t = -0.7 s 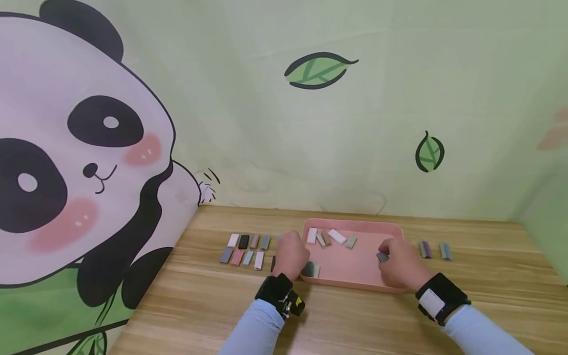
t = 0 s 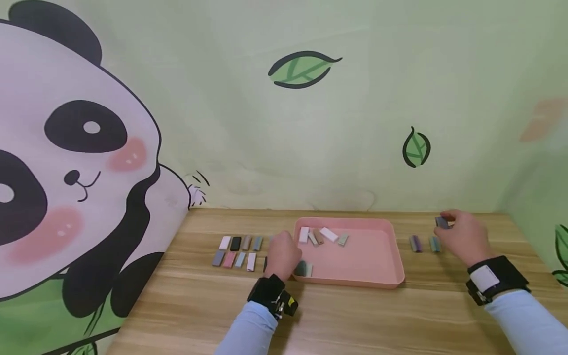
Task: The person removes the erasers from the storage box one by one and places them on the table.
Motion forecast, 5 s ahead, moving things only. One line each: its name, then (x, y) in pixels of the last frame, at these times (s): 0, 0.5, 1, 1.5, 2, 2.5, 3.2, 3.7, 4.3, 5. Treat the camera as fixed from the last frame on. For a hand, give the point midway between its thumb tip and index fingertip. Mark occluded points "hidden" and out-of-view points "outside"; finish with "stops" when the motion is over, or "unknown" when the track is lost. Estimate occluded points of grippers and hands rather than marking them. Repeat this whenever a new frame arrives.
blue-gray eraser: (442, 223) (453, 239) (451, 239) (449, 240) (451, 245) stops
pale green eraser: (343, 239) (343, 239) (343, 239) (343, 239) (343, 239) (343, 239) (343, 236) (344, 235) (359, 237) (378, 240)
right hand: (421, 218) (434, 234) (433, 236) (432, 235) (382, 211) (342, 233) (329, 237) (335, 239) (340, 253) (366, 234)

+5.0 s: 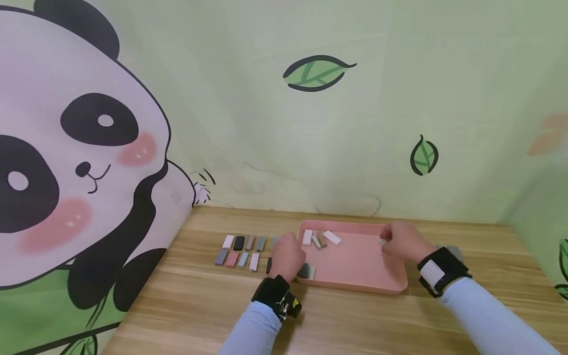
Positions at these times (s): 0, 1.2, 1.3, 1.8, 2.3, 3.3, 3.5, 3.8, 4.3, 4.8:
pale green eraser: (383, 245) (471, 250) (471, 250) (470, 251) (471, 253) stops
right hand: (370, 238) (453, 244) stops

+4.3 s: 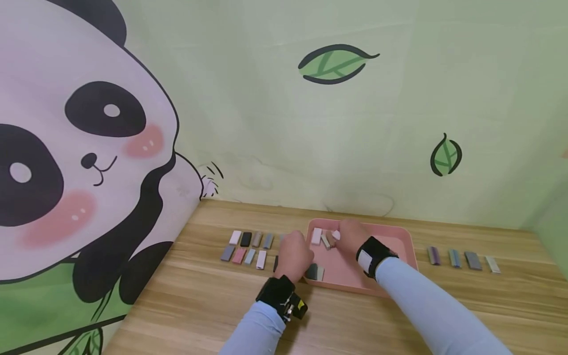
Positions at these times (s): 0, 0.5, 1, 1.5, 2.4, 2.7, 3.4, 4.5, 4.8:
long white eraser: (336, 235) (339, 242) (357, 238) (417, 225) (514, 254) (511, 255) (509, 257) (512, 263) (513, 265)
right hand: (329, 233) (333, 238) (350, 237) (404, 225) (493, 250) (491, 253) (489, 256) (416, 214) (370, 218)

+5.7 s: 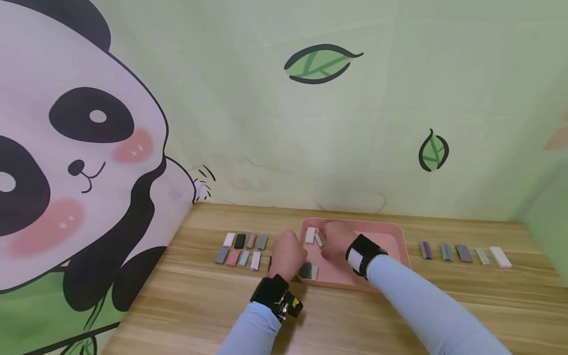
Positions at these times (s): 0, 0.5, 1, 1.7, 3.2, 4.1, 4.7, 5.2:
brown eraser: (323, 237) (326, 239) (336, 240) (433, 230) (511, 278) stops
right hand: (312, 238) (318, 237) (327, 243) (415, 226) (488, 265) (449, 235) (329, 228) (312, 235)

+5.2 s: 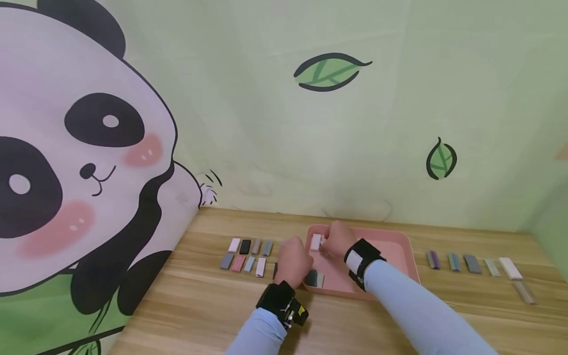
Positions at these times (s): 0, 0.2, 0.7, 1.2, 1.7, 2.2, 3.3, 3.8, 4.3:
slim pale green eraser: (323, 242) (323, 242) (328, 244) (379, 231) (453, 236) (526, 279) (502, 282) (506, 284) (509, 288)
right hand: (317, 241) (318, 241) (323, 240) (371, 227) (436, 232) (498, 264) (484, 273) (487, 273) unknown

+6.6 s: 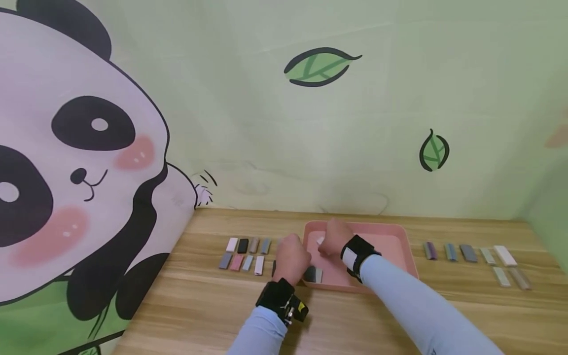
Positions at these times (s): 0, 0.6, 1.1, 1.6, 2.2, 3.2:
short white eraser: (320, 240) (370, 228) (461, 230) (481, 263) (482, 272) hidden
right hand: (316, 241) (364, 231) (444, 234) (465, 263) (463, 267) (410, 237)

